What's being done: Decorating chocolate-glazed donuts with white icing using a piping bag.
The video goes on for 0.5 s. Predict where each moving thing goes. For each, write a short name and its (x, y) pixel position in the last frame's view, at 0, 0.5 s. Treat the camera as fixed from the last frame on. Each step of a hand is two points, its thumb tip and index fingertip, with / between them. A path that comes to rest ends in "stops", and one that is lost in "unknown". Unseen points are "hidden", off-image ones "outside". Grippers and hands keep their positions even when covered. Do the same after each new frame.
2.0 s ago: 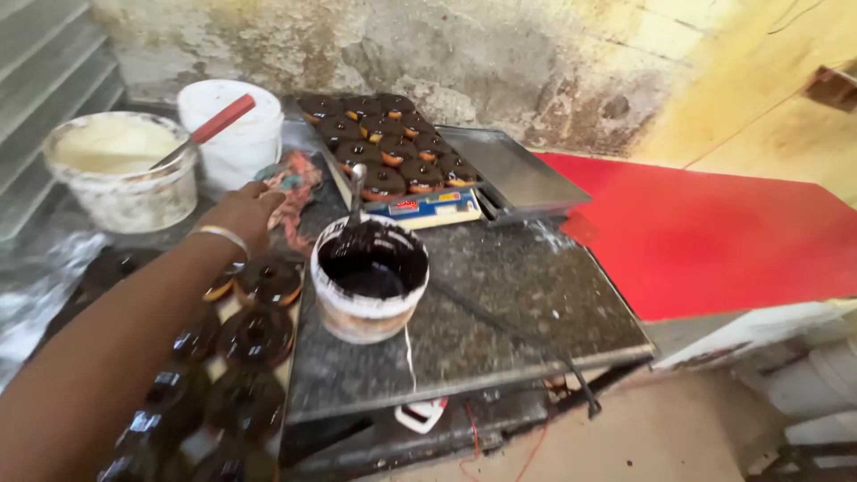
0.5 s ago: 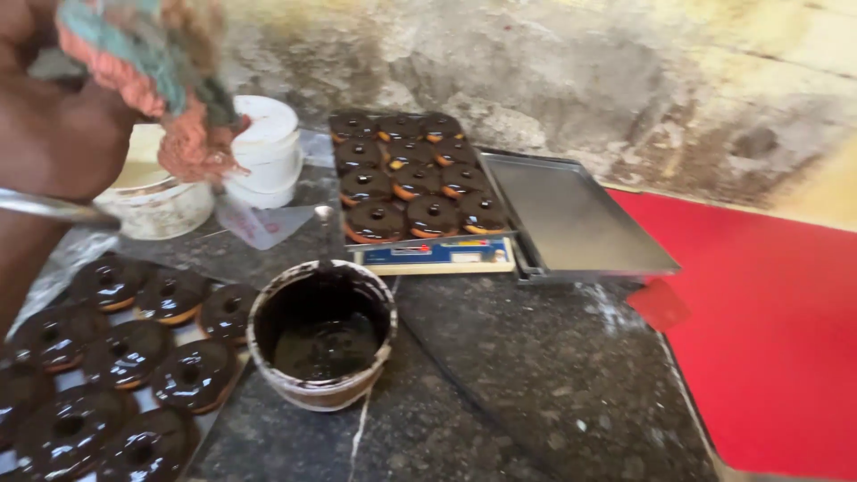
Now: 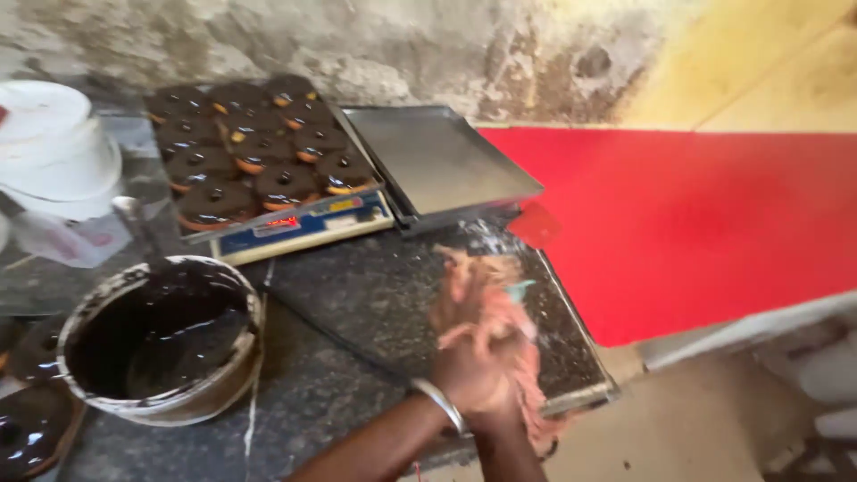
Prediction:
pink and teal frayed rag: (498, 321) (453, 295)
left hand: (512, 324)/(486, 272) (441, 267)/(445, 279)
right hand: (509, 331)/(491, 311) (522, 355)/(516, 326)

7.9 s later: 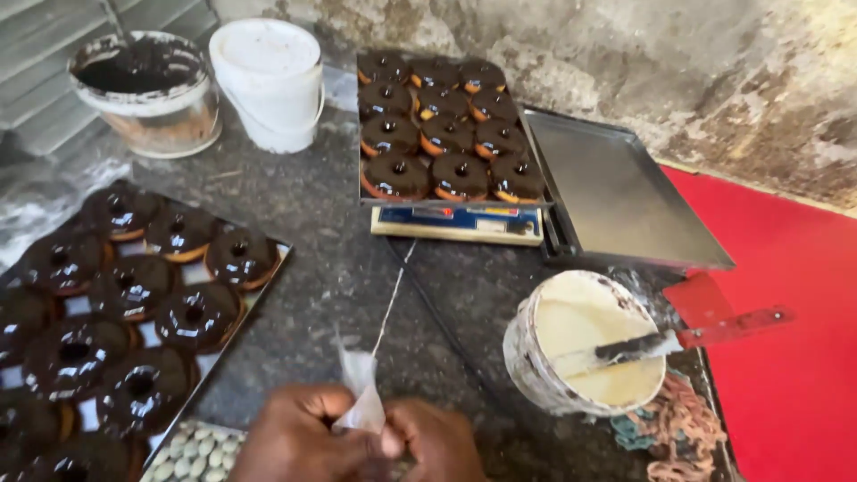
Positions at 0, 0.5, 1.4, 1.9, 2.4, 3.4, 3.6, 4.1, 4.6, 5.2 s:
bucket of white icing: (587, 345) (587, 345) (587, 345) (587, 345) (587, 345) (577, 349) (574, 351) (607, 344) (585, 256) (577, 214)
red-handled spatula: (676, 340) (676, 340) (676, 340) (676, 340) (676, 340) (669, 350) (682, 353) (778, 312) (699, 194) (661, 135)
clear plastic piping bag: (359, 391) (349, 463) (344, 406) (338, 459) outside (430, 429) (429, 399) (458, 372) (459, 349) (446, 338)
left hand: (379, 433)/(360, 437) (316, 479)/(307, 462) (301, 476)/(292, 450) outside outside/(373, 472) (387, 426)/(423, 375) (399, 403)/(430, 352) (439, 381)/(463, 341) (466, 341)/(472, 322) (465, 316)/(475, 291)

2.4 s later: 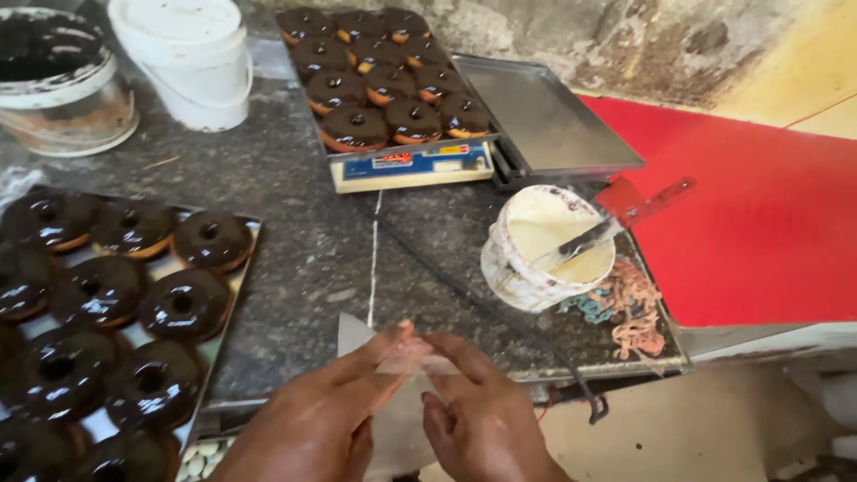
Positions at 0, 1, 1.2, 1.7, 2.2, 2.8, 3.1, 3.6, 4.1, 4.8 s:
bucket of white icing: (546, 249) (529, 261) (528, 260) (560, 234) (535, 161) (524, 124) (521, 108) (518, 97) (515, 90) (510, 84)
red-handled spatula: (616, 222) (603, 237) (614, 232) (681, 162) (622, 76) (591, 29) (589, 15) (583, 3) outside outside
clear plastic piping bag: (395, 382) (429, 340) (426, 311) (447, 280) (446, 257) (434, 250) (431, 238) (426, 236) (428, 232) (414, 221)
left hand: (362, 418)/(402, 367) (392, 346)/(412, 298) (404, 317)/(417, 273) (434, 289)/(445, 256) (452, 248)/(452, 234) (448, 225)/(450, 205) (447, 215)/(449, 199) (445, 203)/(443, 191) (441, 198)/(436, 187) (426, 179)/(419, 172)
right hand: (426, 405)/(425, 368) (581, 239)/(580, 247) (582, 247)/(578, 233) (625, 196)/(622, 166) (591, 115)/(617, 104) (575, 69)/(596, 54) (573, 55)/(592, 38) (570, 41)/(586, 20) (572, 33)/(587, 13) (568, 25)/(585, 5)

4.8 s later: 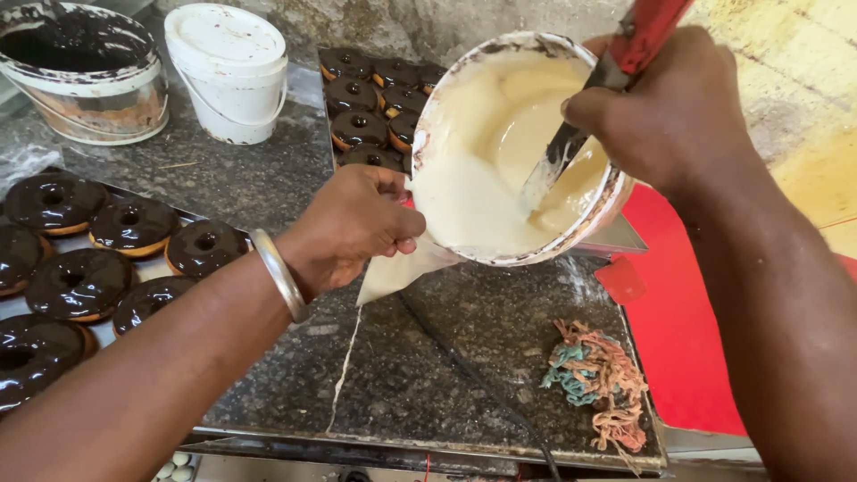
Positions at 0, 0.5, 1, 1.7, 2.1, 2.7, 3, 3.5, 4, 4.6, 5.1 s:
bucket of white icing: (520, 150) (514, 205) (469, 300) (443, 297) (459, 295) stops
red-handled spatula: (611, 75) (628, 164) (546, 291) (503, 302) stops
clear plastic piping bag: (402, 262) (384, 230) (422, 189) (500, 192) (518, 238) (525, 237) (537, 236) (537, 243) (553, 237) (565, 258) (561, 266)
left hand: (421, 224)/(416, 215) (402, 181)/(399, 173) (431, 132)/(428, 122) (526, 134)/(525, 127) (543, 176)/(541, 171) (529, 192)/(528, 189) (522, 254)/(518, 253) (515, 240)/(520, 265) (479, 258)/(477, 262) (438, 337)/(425, 286) (434, 315)/(430, 291)
right hand: (584, 107)/(604, 92) (582, 179)/(602, 171) (523, 289)/(525, 293) (516, 296)/(517, 294) (489, 278)/(510, 206) (528, 193)/(517, 198) (575, 173)/(556, 195) (570, 199)/(545, 206) (609, 178)/(586, 198) (622, 219)/(602, 232) (622, 225)/(601, 239)

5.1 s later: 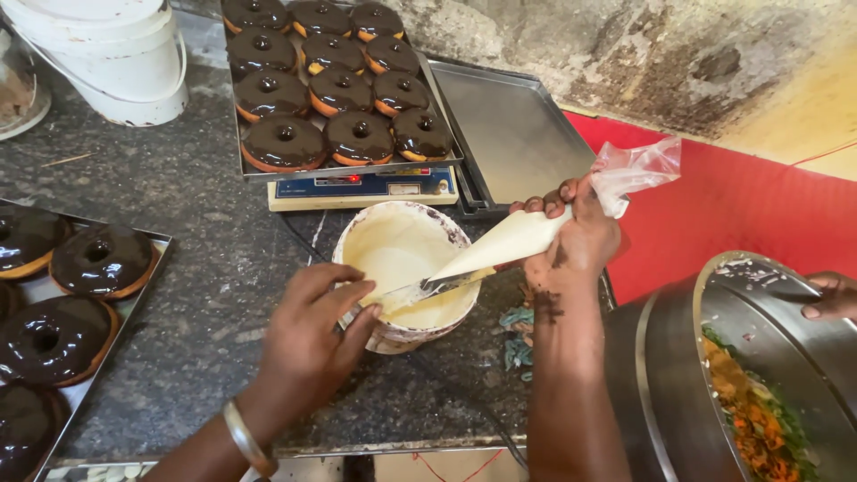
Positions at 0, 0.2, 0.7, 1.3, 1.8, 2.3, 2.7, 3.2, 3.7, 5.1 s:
bucket of white icing: (404, 277) (404, 277) (404, 277) (404, 277) (404, 282) (342, 294) (178, 316) outside stops
clear plastic piping bag: (528, 232) (525, 233) (514, 218) (509, 217) (538, 216) (496, 215) (417, 208) (413, 121) (147, 76) outside
tray of chocolate-glazed donuts: (60, 321) (60, 321) (60, 321) (60, 321) (60, 321) (60, 321) (60, 321) (60, 321) outside outside
left hand: (375, 311)/(368, 283) (407, 289)/(402, 273) (442, 278)/(438, 280) (439, 277)/(430, 277) (367, 277)/(327, 260) (294, 310)/(280, 317) (230, 323)/(219, 334) outside outside unknown
right hand: (596, 178)/(572, 197) (597, 174)/(569, 194) (583, 145)/(556, 168) (573, 135)/(548, 164) (610, 161)/(579, 179) (576, 153)/(544, 175) (481, 156)/(458, 165) (425, 76)/(409, 90) outside/(135, 15) outside

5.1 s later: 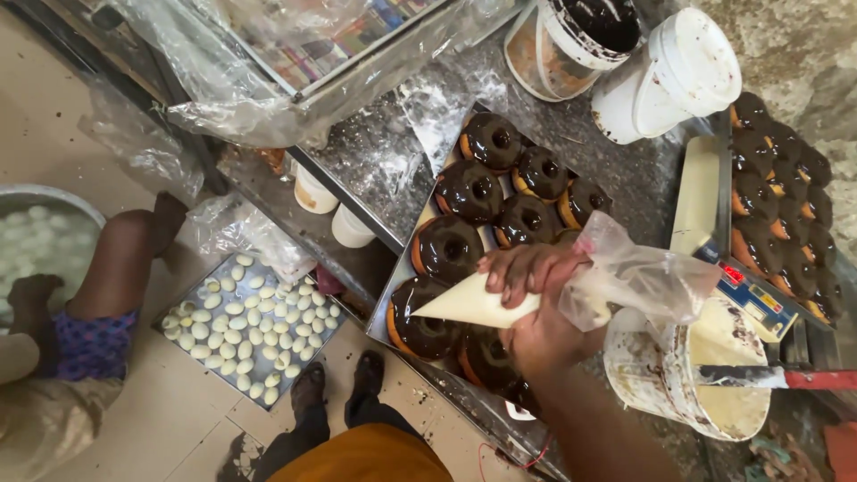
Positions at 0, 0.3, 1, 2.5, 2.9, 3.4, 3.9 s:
clear plastic piping bag: (502, 297) (499, 309) (528, 289) (529, 335) (515, 339) (524, 341) (527, 359)
right hand: (577, 260)/(543, 287) (604, 279)/(552, 301) (624, 286)/(568, 308) (639, 311)/(578, 340) (641, 334)/(582, 356) (649, 320)/(594, 344) (662, 343)/(600, 356)

